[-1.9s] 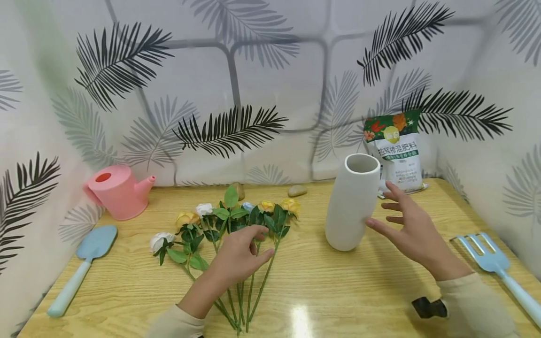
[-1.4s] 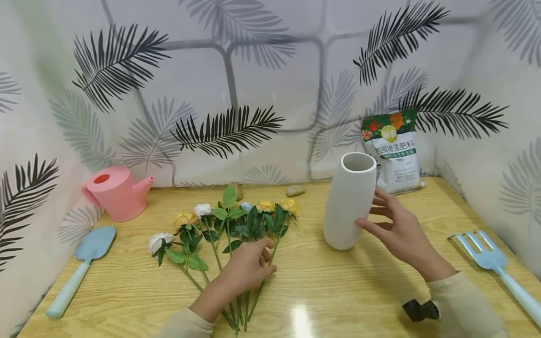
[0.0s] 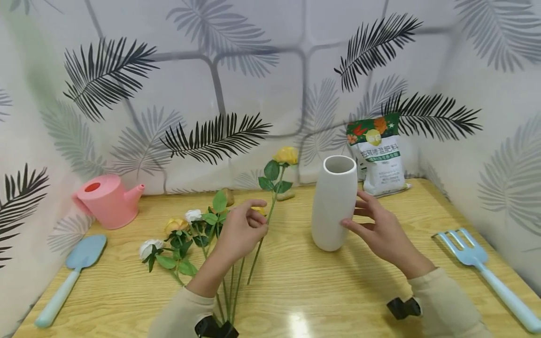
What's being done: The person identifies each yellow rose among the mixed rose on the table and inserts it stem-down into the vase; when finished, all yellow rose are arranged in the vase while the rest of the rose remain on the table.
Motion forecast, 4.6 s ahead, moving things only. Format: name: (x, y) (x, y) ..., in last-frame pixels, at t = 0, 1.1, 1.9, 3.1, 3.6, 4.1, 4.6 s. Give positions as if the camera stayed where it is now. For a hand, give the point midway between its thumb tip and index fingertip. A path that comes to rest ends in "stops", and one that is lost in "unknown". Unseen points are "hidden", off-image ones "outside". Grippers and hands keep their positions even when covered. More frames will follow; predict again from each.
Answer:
yellow rose: (274, 199) (330, 55) (337, 98) (327, 125) (339, 147) (335, 150) (335, 149)
left hand: (269, 212) (328, 105) (331, 132) (328, 137) (330, 141) (327, 143) (317, 150)

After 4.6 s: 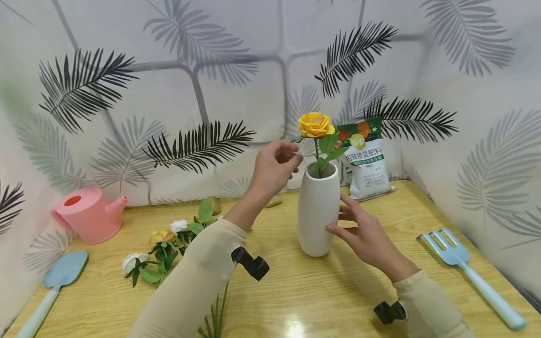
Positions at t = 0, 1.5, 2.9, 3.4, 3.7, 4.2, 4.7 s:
yellow rose: (231, 246) (231, 246) (221, 256) (226, 242) (234, 217) (260, 190) (275, 158)
left hand: (299, 155) (238, 244) (239, 244) (245, 227) (250, 209) (267, 186) (279, 161)

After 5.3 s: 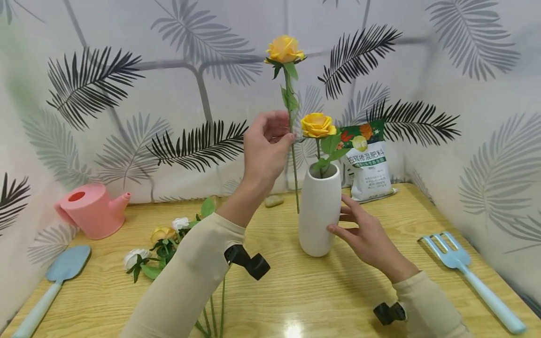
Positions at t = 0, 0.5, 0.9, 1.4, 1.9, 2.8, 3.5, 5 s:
yellow rose: (291, 127) (289, 89) (292, 96) (294, 111) (296, 123) (294, 140) (307, 156) (309, 160)
left hand: (292, 128) (291, 97) (294, 108) (296, 125) (297, 132) (299, 153) (304, 163) (260, 203)

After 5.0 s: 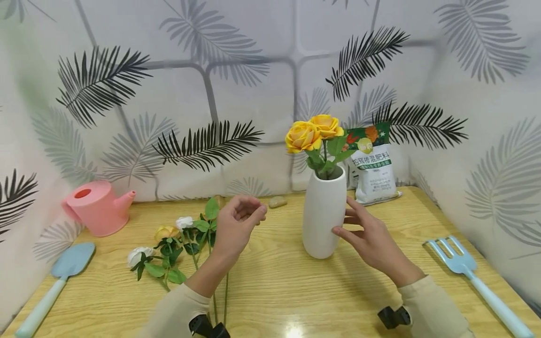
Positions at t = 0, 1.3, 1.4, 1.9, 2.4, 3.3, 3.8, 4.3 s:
yellow rose: (210, 244) (210, 244) (210, 244) (209, 253) (207, 248) (221, 214) (252, 176) (306, 138)
left hand: (266, 204) (221, 254) (221, 254) (220, 253) (213, 241) (225, 212) (257, 185) (306, 156)

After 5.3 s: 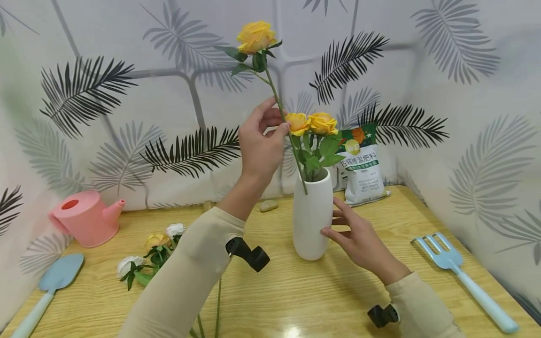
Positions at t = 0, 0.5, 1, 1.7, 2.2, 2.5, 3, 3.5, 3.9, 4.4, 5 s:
yellow rose: (278, 103) (265, 97) (260, 92) (250, 95) (270, 114) (272, 123) (280, 137) (294, 160) (295, 163) stops
left hand: (283, 114) (271, 107) (267, 106) (262, 109) (277, 129) (278, 136) (285, 147) (288, 154) (291, 156) (289, 166) (259, 190)

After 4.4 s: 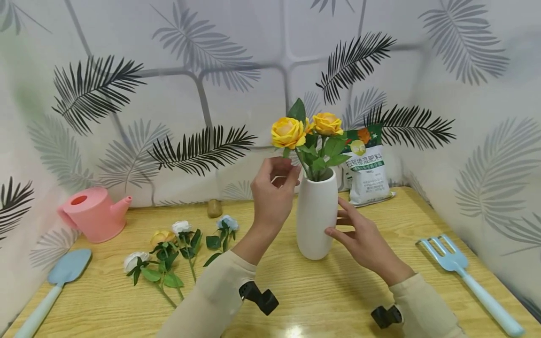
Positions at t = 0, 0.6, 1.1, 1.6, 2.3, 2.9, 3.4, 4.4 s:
left hand: (294, 166) (265, 189) (214, 214) (182, 237) (183, 249) (185, 254) stops

